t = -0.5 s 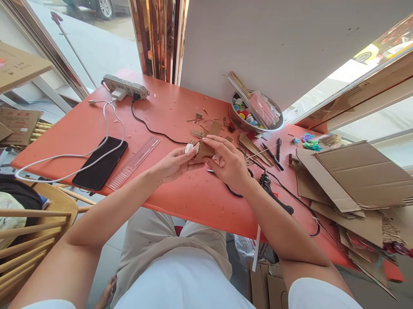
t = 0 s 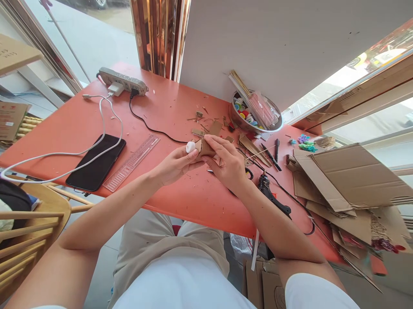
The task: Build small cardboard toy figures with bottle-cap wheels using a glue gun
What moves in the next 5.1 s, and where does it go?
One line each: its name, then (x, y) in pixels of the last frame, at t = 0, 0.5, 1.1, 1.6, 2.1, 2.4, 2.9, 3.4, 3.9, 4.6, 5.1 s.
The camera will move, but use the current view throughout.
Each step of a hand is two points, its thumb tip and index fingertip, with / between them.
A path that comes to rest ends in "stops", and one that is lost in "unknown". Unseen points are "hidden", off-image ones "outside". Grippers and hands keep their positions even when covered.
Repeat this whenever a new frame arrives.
folded cardboard toy body: (206, 147) (202, 147) (199, 151) (216, 142) (222, 128) (212, 133) (211, 135) (216, 135) (225, 134) (227, 136) (222, 134)
cardboard axle with white bottle-cap wheels: (196, 149) (193, 148) (192, 148) (212, 142) (233, 136) (224, 140) (223, 138) (215, 137) (220, 136) (225, 140) (220, 136)
left hand: (204, 150)/(212, 153) (203, 146)/(205, 149) (204, 148)/(198, 149) (212, 137)/(215, 137) (205, 127)/(218, 116) (200, 131)/(206, 122) (204, 128)/(210, 122) (217, 124)/(215, 130) (235, 152)/(225, 138) (234, 150)/(221, 142) (235, 145)/(218, 141)
right hand: (202, 155)/(196, 137) (198, 153)/(193, 132) (202, 155)/(192, 135) (217, 145)/(207, 122) (232, 131)/(232, 120) (216, 136)/(218, 128) (215, 134)/(215, 129) (212, 135)/(215, 131) (221, 129)/(223, 127) (223, 133)/(228, 133) (218, 132)/(218, 127)

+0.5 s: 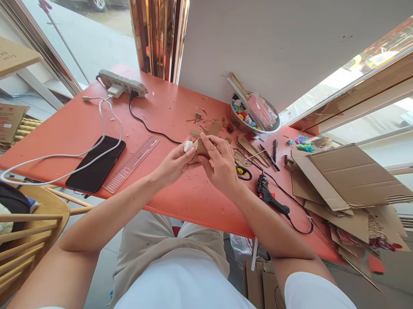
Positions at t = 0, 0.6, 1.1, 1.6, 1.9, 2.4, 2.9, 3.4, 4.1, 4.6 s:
folded cardboard toy body: (201, 148) (199, 152) (216, 143) (221, 129) (211, 135) (210, 136) (215, 136) (224, 135) (226, 137) (221, 135)
cardboard axle with white bottle-cap wheels: (192, 149) (192, 149) (212, 143) (232, 137) (223, 141) (223, 139) (215, 139) (220, 138) (224, 141) (219, 138)
left hand: (202, 147)/(204, 150) (203, 149)/(198, 150) (212, 139)/(214, 138) (204, 128)/(217, 117) (199, 133)/(205, 123) (203, 129)/(209, 123) (217, 126)/(214, 131) (234, 153)/(224, 139) (233, 151)/(220, 143) (234, 146)/(218, 142)
right hand: (197, 154)/(192, 133) (201, 156)/(191, 136) (217, 146)/(206, 123) (231, 132)/(230, 122) (216, 137)/(217, 130) (214, 135)/(215, 130) (211, 136)/(214, 132) (220, 130)/(222, 128) (222, 134)/(227, 134) (217, 133)/(217, 128)

